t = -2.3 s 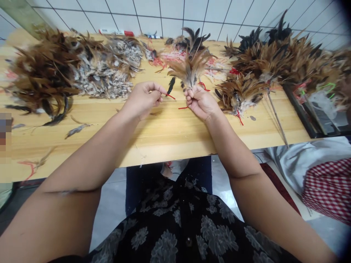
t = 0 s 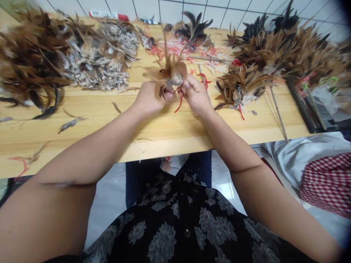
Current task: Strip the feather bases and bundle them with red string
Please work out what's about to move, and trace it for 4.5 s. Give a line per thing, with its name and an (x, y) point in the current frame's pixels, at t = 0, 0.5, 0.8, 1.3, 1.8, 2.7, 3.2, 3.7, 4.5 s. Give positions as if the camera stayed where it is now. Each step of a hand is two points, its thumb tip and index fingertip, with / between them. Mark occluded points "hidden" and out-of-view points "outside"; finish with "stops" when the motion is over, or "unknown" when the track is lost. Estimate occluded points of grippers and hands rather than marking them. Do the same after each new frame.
brown feather bundle: (173, 72) (167, 100) (159, 99) (176, 67) (173, 69) stops
red string: (178, 87) (168, 95) (172, 95) (178, 85) (176, 92) (174, 94) (174, 92) (174, 86) (173, 90)
left hand: (179, 93)/(174, 95) (167, 95)/(165, 95) (172, 90)/(160, 90) (176, 86)/(169, 90) (181, 93)/(170, 94) (173, 94)/(169, 92) (174, 94)/(170, 92) (172, 91)/(168, 86) (174, 90)/(172, 88)
right hand: (172, 79)/(179, 91) (169, 93)/(176, 98) (164, 94)/(174, 100) (173, 87)/(181, 87) (170, 96)/(176, 90) (167, 96)/(175, 94) stops

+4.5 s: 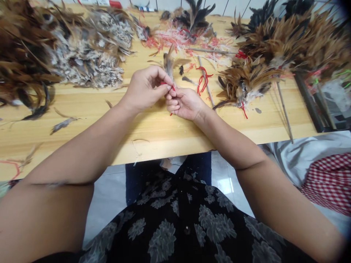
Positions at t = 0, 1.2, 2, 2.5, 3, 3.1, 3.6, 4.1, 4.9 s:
brown feather bundle: (170, 66) (178, 68) (167, 87) (168, 92) (166, 92) (167, 92) (170, 93) (174, 86) (173, 85)
red string: (171, 86) (169, 84) (167, 86) (171, 90) (169, 89) (169, 89) (171, 92) stops
left hand: (172, 86)/(170, 84) (174, 83)/(170, 82) (171, 80)/(161, 80) (176, 87)/(164, 87) (173, 86)/(162, 86) (173, 85)/(163, 87) (172, 90)/(165, 92) (174, 94)/(162, 95) (174, 92)/(158, 89)
right hand: (165, 92)/(172, 90) (163, 89)/(172, 92) (158, 76)/(172, 85) (170, 87)/(168, 90) (170, 88)/(168, 87) (169, 90)/(167, 88) (170, 90)/(168, 97) (180, 92)/(179, 100) (181, 95)/(176, 96)

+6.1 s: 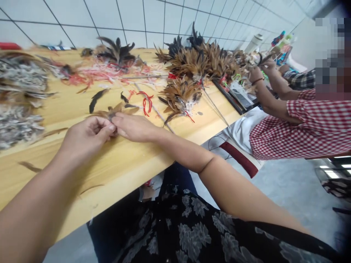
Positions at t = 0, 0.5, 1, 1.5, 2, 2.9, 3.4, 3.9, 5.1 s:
brown feather bundle: (114, 113) (105, 112) (111, 114) (111, 113) (111, 113) (117, 121) (117, 122) (116, 123) (127, 121)
red string: hidden hidden (111, 124) (115, 127) (113, 127) (116, 123) (116, 125) (115, 127) (122, 126)
right hand: (113, 126)/(114, 130) (105, 127)/(109, 128) (111, 122)/(110, 125) (118, 122)/(109, 126) (116, 123)/(109, 126) (118, 120)/(110, 120) (115, 124)/(110, 124) (115, 123)/(115, 126) (137, 118)/(128, 120)

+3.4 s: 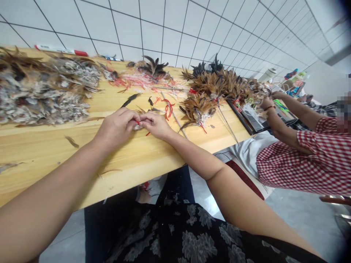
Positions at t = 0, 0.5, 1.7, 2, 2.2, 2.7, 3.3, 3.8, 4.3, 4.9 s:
brown feather bundle: (140, 121) (140, 122) (149, 122) (149, 120) (148, 119) (144, 123) (136, 101) (136, 112) (168, 110) (199, 107)
red string: (139, 123) (138, 124) (144, 125) (144, 122) (144, 121) (144, 123) (141, 115) hidden hidden hidden
left hand: (134, 119)/(138, 123) (134, 121)/(139, 123) (138, 128)/(136, 127) (140, 127)/(136, 125) (141, 125)/(136, 123) (147, 119)/(144, 123) (142, 121)/(133, 117) (137, 121)/(137, 119) (138, 123)/(137, 121) (140, 123)/(141, 124)
right hand: (138, 122)/(134, 122) (138, 121)/(137, 124) (157, 121)/(148, 121) (153, 117)/(147, 119) (152, 114)/(146, 118) (141, 119)/(144, 121) (136, 115)/(142, 116) (141, 117)/(141, 116) unknown

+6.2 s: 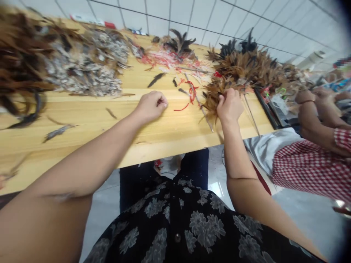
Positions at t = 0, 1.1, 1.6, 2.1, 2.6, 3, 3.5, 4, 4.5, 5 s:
small bunch of brown feathers: hidden hidden hidden (134, 86) (141, 89) (146, 85) (149, 82) (149, 82) (146, 92) (150, 84)
left hand: (162, 109)/(163, 107) (83, 62)/(82, 58) (100, 57)/(101, 55) (143, 84)/(132, 86) (150, 94)/(138, 91) (135, 82)/(127, 77) (81, 77)/(77, 83) (110, 77)/(92, 82) (151, 99)/(138, 97) (153, 100)/(141, 98)
right hand: (222, 98)/(220, 94) (156, 96)/(150, 97) (156, 94)/(151, 92) (145, 98)/(142, 95) (139, 102)/(143, 105) (141, 97)/(150, 102) (145, 94)/(152, 98) (145, 94)/(152, 98) (133, 91)/(149, 99) (132, 95)/(147, 100)

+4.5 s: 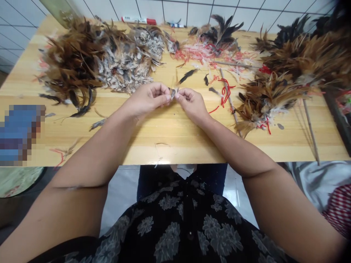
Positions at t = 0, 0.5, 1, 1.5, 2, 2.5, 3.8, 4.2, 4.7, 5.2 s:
small bunch of brown feathers: (174, 91) (180, 83) (182, 82) (173, 86) (150, 70) (166, 87) (186, 63) (189, 73) (186, 79) (172, 93)
left hand: (177, 100)/(165, 97) (180, 100)/(169, 98) (170, 93)/(161, 90) (175, 97)/(165, 98) (157, 84)/(153, 84) unknown
right hand: (162, 90)/(176, 99) (161, 94)/(174, 100) (168, 94)/(177, 99) (169, 101)/(176, 104) (175, 105)/(172, 104) (171, 100)/(170, 105) (182, 81)/(182, 86) (177, 80)/(183, 88) (168, 82)/(181, 90) (169, 76)/(177, 89)

